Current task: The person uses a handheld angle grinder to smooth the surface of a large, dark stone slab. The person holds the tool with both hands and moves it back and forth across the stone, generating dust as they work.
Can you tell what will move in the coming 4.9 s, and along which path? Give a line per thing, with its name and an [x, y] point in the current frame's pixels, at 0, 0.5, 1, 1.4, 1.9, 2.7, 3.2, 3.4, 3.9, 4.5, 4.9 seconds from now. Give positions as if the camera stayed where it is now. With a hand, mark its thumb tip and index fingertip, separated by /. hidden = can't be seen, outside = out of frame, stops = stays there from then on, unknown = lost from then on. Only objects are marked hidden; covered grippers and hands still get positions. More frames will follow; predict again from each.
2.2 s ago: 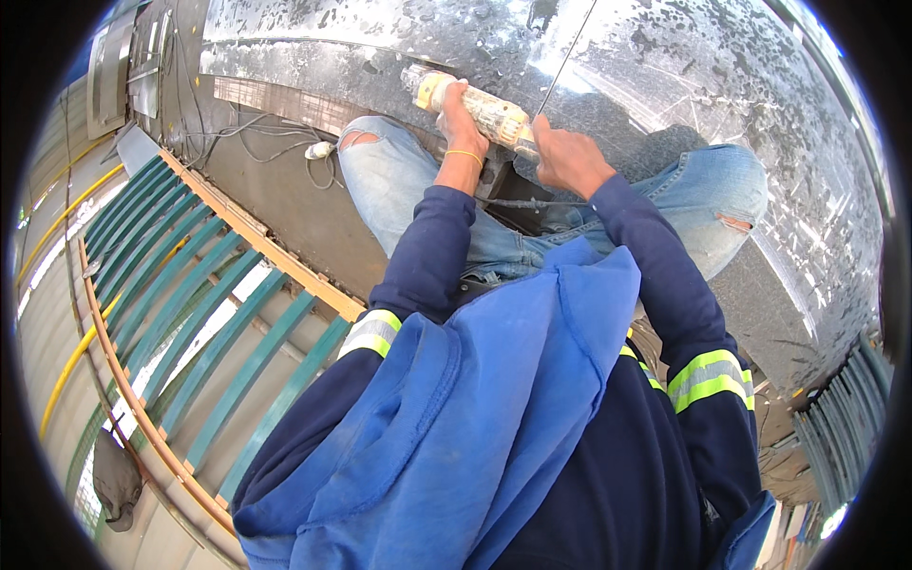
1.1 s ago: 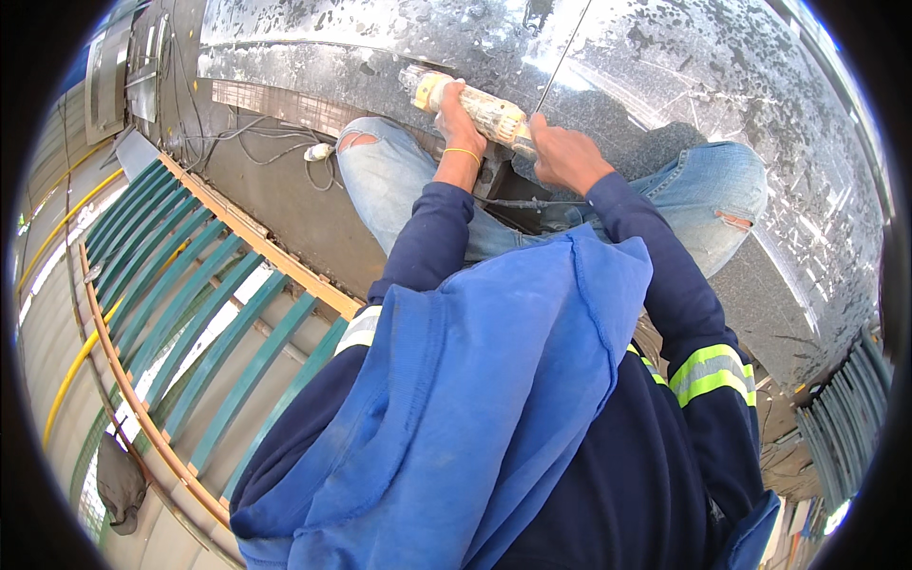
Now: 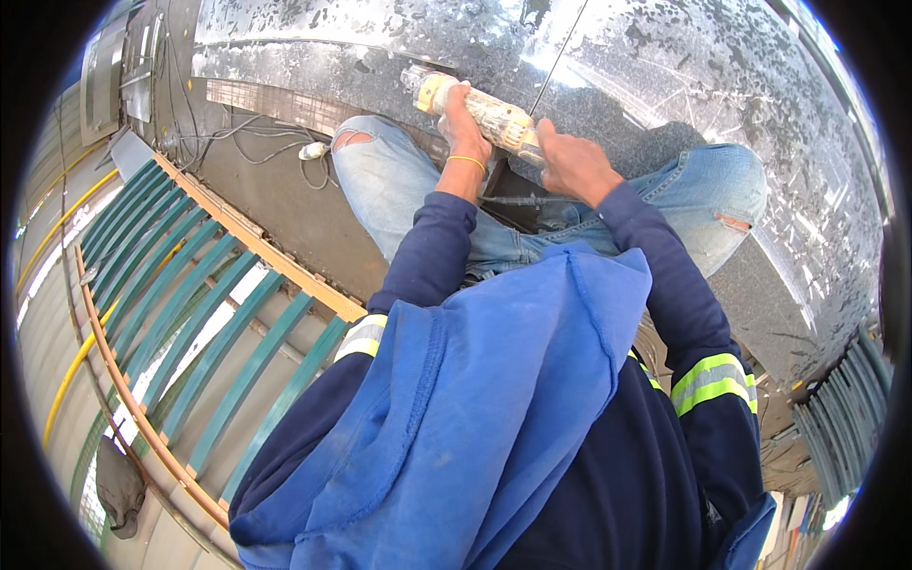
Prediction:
yellow angle grinder: [483, 111] [471, 109] [417, 101] [338, 150] [233, 234] [218, 240] [211, 222] [206, 245] [193, 272] [187, 305] [215, 286]
left hand: [462, 85]/[465, 87] [444, 82]/[450, 81] [393, 81]/[403, 75] [315, 122]/[319, 112] [191, 203]/[201, 182] [174, 185]/[202, 170] [151, 206]/[185, 189] [136, 219]/[177, 193] [135, 250]/[166, 218] [142, 285]/[159, 256] [172, 269]/[192, 247]
right hand: [554, 163]/[553, 141] [543, 154]/[542, 135] [499, 153]/[496, 133] [430, 250]/[429, 183] [386, 544]/[388, 515] outside/[330, 564] outside outside outside outside/[284, 548] outside

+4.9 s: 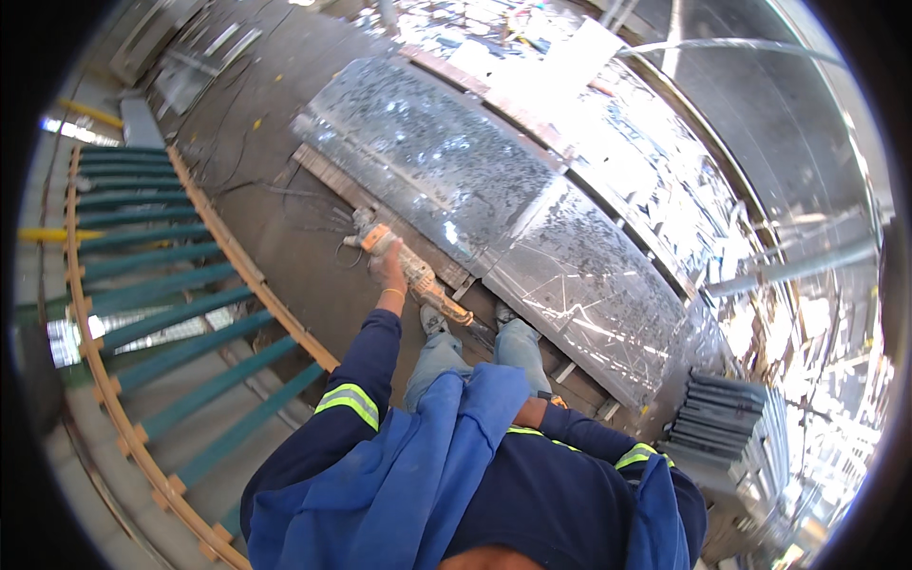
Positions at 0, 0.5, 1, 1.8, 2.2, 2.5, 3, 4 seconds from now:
yellow angle grinder: [406, 262] [427, 281] [447, 287] [435, 315] [438, 322] [442, 331] [467, 331] [487, 275]
left hand: [397, 241]/[390, 241] [414, 260]/[407, 259] [431, 269]/[424, 266] [422, 293]/[420, 295] [426, 300]/[424, 299] [432, 308]/[429, 306] [459, 311]/[455, 308] [481, 262]/[476, 261]
right hand: [477, 418]/[463, 399] [508, 434]/[490, 423] [544, 412]/[526, 404] [497, 450]/[487, 442] [486, 460]/[477, 450] [473, 471]/[465, 462] [525, 479]/[514, 472] [502, 304]/[508, 290]

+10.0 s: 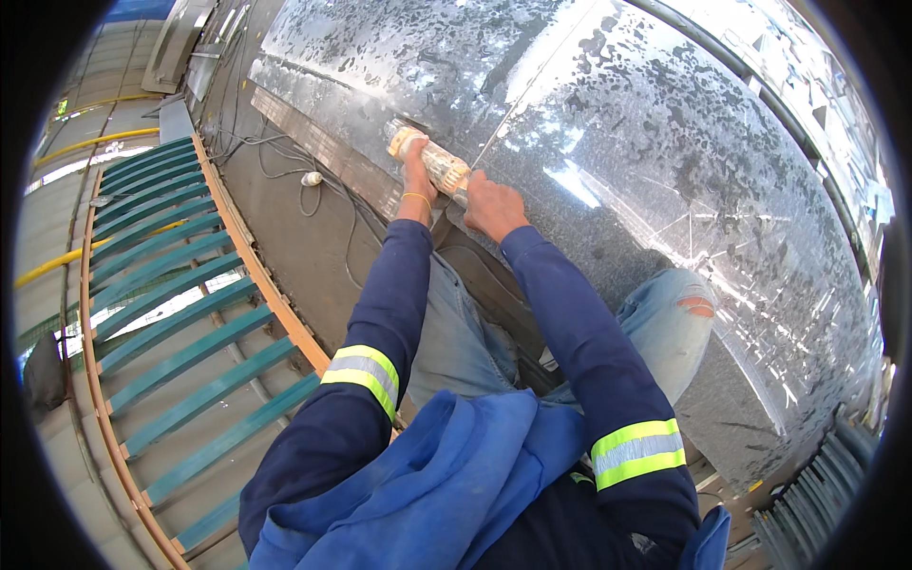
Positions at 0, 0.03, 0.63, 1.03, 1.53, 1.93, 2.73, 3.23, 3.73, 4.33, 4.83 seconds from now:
right hand: [474, 215]/[483, 191] [471, 214]/[481, 189] [476, 209]/[484, 189] [484, 216]/[490, 195] [485, 213]/[491, 193] [479, 212]/[488, 190] [485, 217]/[493, 194] [486, 214]/[494, 192] [493, 222]/[501, 199] [491, 217]/[496, 194] [486, 208]/[493, 191]

